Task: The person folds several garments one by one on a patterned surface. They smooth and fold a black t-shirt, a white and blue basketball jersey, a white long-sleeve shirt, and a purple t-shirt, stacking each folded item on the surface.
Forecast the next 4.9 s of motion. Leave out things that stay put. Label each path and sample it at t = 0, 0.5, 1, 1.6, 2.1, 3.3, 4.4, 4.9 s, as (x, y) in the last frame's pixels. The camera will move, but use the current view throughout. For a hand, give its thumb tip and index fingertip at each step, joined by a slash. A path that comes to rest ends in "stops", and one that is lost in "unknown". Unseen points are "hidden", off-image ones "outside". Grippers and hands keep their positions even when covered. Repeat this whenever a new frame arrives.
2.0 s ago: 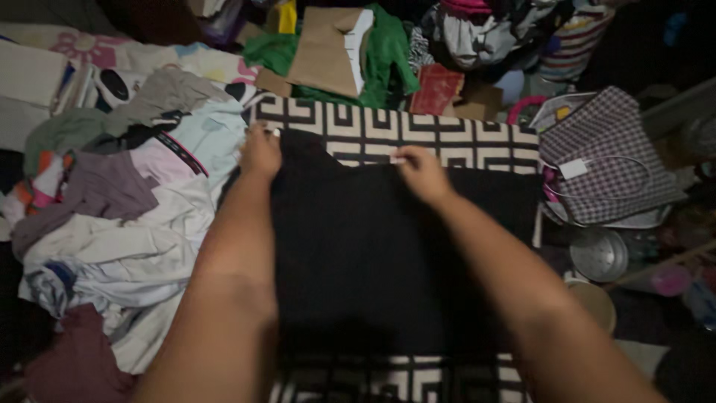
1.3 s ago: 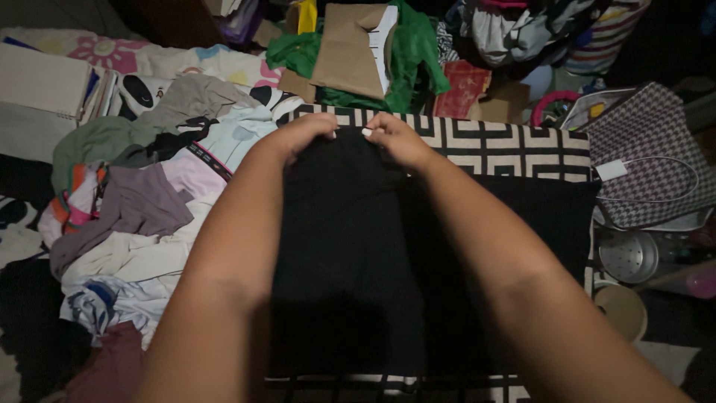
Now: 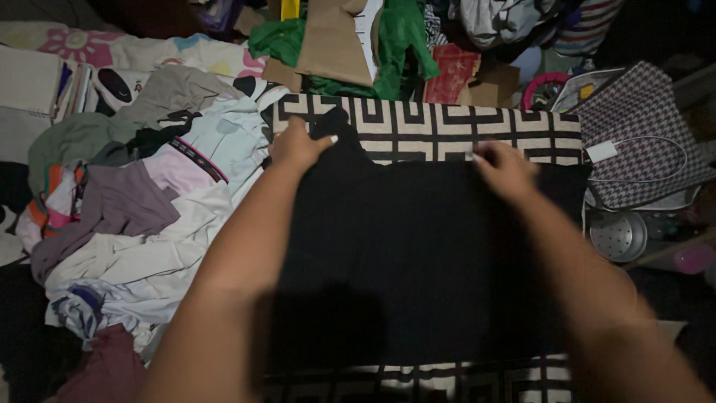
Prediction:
black Lee t-shirt: (420, 263) (419, 263) (419, 327) (412, 313) (428, 331) (414, 306) (408, 304) (379, 335)
left hand: (331, 144)/(300, 128) (301, 116)/(296, 104) (237, 332)/(244, 334) (241, 247)/(238, 248) (321, 352)/(302, 332) (281, 285)/(270, 291) (355, 319)/(358, 288) (355, 291)/(372, 275)
right hand: (479, 164)/(480, 152) (568, 199)/(572, 182) (611, 335)/(605, 320) (567, 311)/(594, 295) (338, 345)/(349, 310) (580, 294)/(600, 299) (569, 291)/(562, 295) (458, 372)/(442, 338)

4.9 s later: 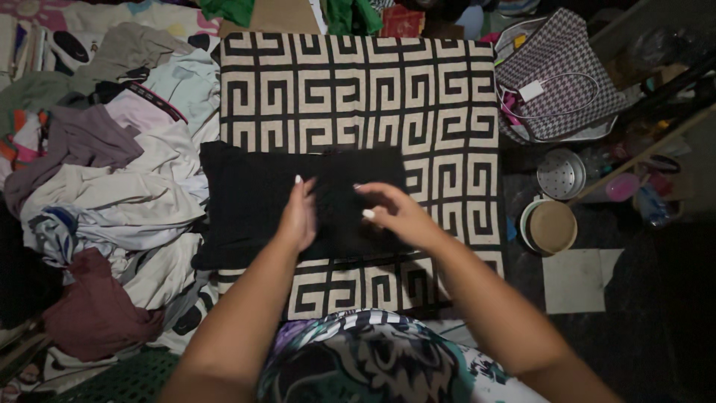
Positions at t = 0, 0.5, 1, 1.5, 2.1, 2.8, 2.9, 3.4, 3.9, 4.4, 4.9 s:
black Lee t-shirt: (319, 207) (313, 207) (377, 208) (388, 212) (313, 220) (376, 106) (407, 128) (409, 162) (421, 145) (452, 64) (429, 73)
left hand: (300, 179)/(319, 176) (318, 191)/(301, 179) (279, 197)/(272, 184) (349, 237)/(349, 201) (289, 198)/(275, 189) (305, 143)/(335, 144) (310, 146)/(344, 148) (365, 163)/(349, 159) (383, 169)/(367, 159) (406, 108)/(384, 93) (345, 132)/(339, 115)
right hand: (374, 213)/(363, 193) (379, 197)/(389, 187) (491, 176)/(474, 178) (476, 194)/(472, 181) (356, 202)/(374, 170) (412, 166)/(405, 126) (414, 191)/(401, 149) (441, 167)/(451, 162) (440, 175)/(437, 176) (467, 109)/(479, 99) (449, 136)/(463, 109)

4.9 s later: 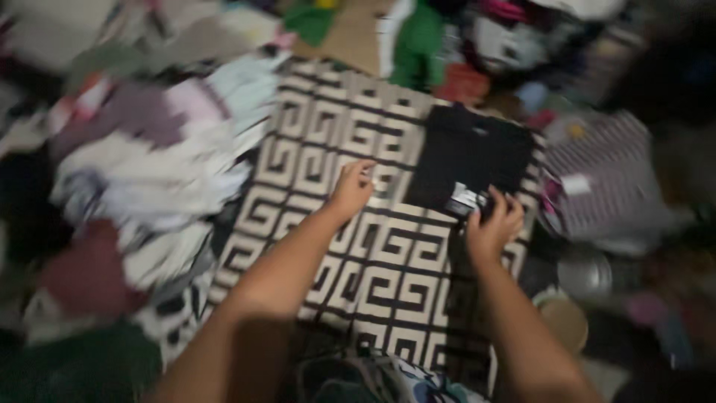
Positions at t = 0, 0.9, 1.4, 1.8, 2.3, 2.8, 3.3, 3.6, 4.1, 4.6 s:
black Lee t-shirt: (470, 162) (431, 311) stops
white and blue basketball jersey: (123, 207) (155, 202) (11, 155) (122, 120) (345, 180) (353, 204) (351, 214) (356, 230) (369, 219) (391, 222)
left hand: (373, 183)/(372, 165) (74, 178)/(71, 182) outside outside (319, 214)/(301, 170) (304, 148)/(303, 134) (325, 150)/(353, 159) (399, 194)/(392, 180) (337, 187)/(334, 173) (401, 171)/(421, 178)
right hand: (475, 213)/(496, 191) (295, 220)/(283, 214) (247, 214)/(234, 209) (227, 167)/(233, 134) (423, 180)/(388, 159) (461, 236)/(444, 233) (391, 215)/(407, 172) (376, 243)/(383, 187) (484, 199)/(485, 210) (455, 240)/(465, 228)

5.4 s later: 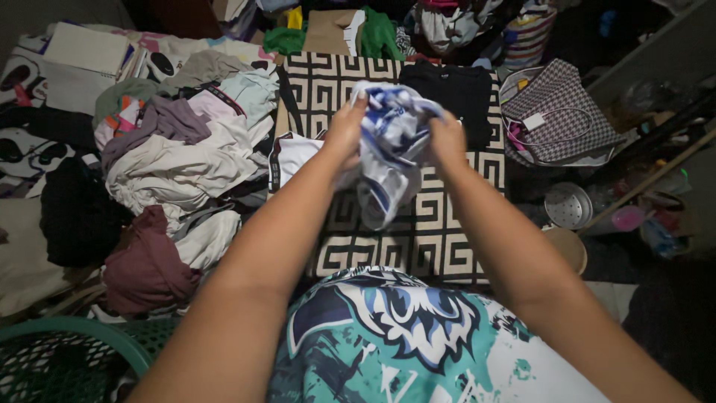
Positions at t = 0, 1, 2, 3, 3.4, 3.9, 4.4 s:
white and blue basketball jersey: (389, 146) (467, 125) (354, 180) (438, 103) (410, 151) (409, 160) (407, 164)
left hand: (359, 98)/(373, 104) (475, 62)/(519, 95) (283, 173)/(272, 174) (304, 97)/(315, 101) (243, 91)/(248, 97) (354, 184)/(369, 165) (334, 174)/(328, 177)
right hand: (431, 120)/(423, 114) (402, 126)/(390, 126) (426, 142)/(423, 131) (651, 57)/(639, 47) (598, 137)/(595, 142) (433, 193)/(443, 178) (422, 191)/(427, 169)

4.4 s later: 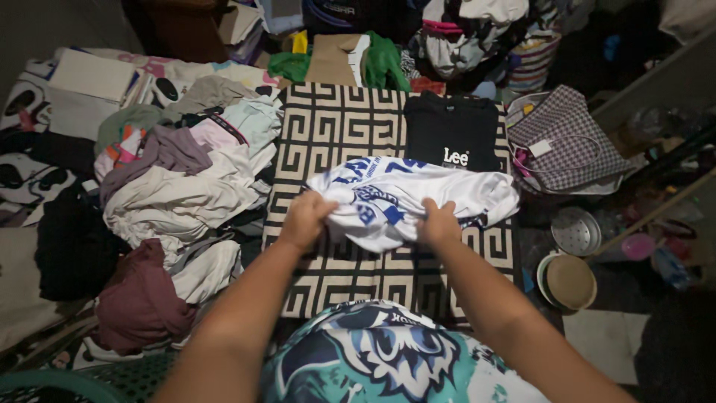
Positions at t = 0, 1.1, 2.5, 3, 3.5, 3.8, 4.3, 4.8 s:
white and blue basketball jersey: (405, 199) (392, 210) (397, 238) (414, 200) (390, 228) (390, 227) (386, 227) (437, 215)
left hand: (331, 209)/(324, 212) (309, 163)/(326, 162) (384, 193)/(360, 171) (324, 121)/(333, 120) (311, 218)/(319, 220) (313, 209)/(322, 211) (311, 205)/(317, 203) (336, 242)/(328, 231)
right hand: (420, 225)/(425, 203) (425, 224)/(424, 227) (484, 228)/(459, 221) (562, 201)/(541, 189) (472, 263)/(462, 267) (476, 239)/(461, 244) (463, 255)/(462, 265) (644, 193)/(616, 179)

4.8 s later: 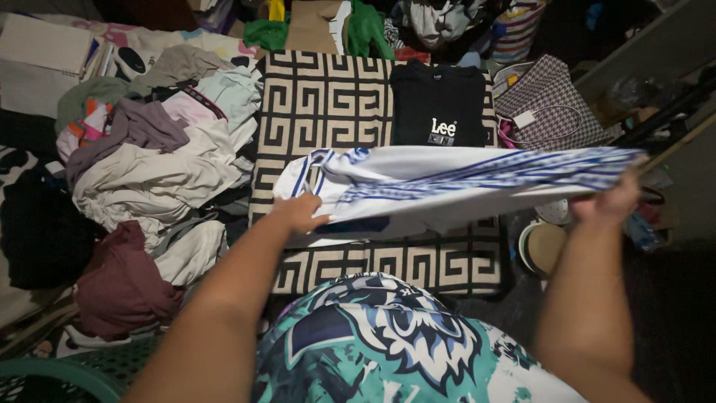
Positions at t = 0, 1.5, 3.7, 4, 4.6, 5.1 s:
white and blue basketball jersey: (431, 188) (394, 200) (412, 92) (428, 158) (395, 205) (381, 208)
left hand: (327, 218)/(319, 207) (359, 206)/(351, 203) unknown
right hand: (635, 161)/(607, 148) (547, 196)/(531, 197) (672, 30)/(657, 35) (674, 43)/(664, 47) (556, 153)/(549, 151) (479, 259)/(482, 258)

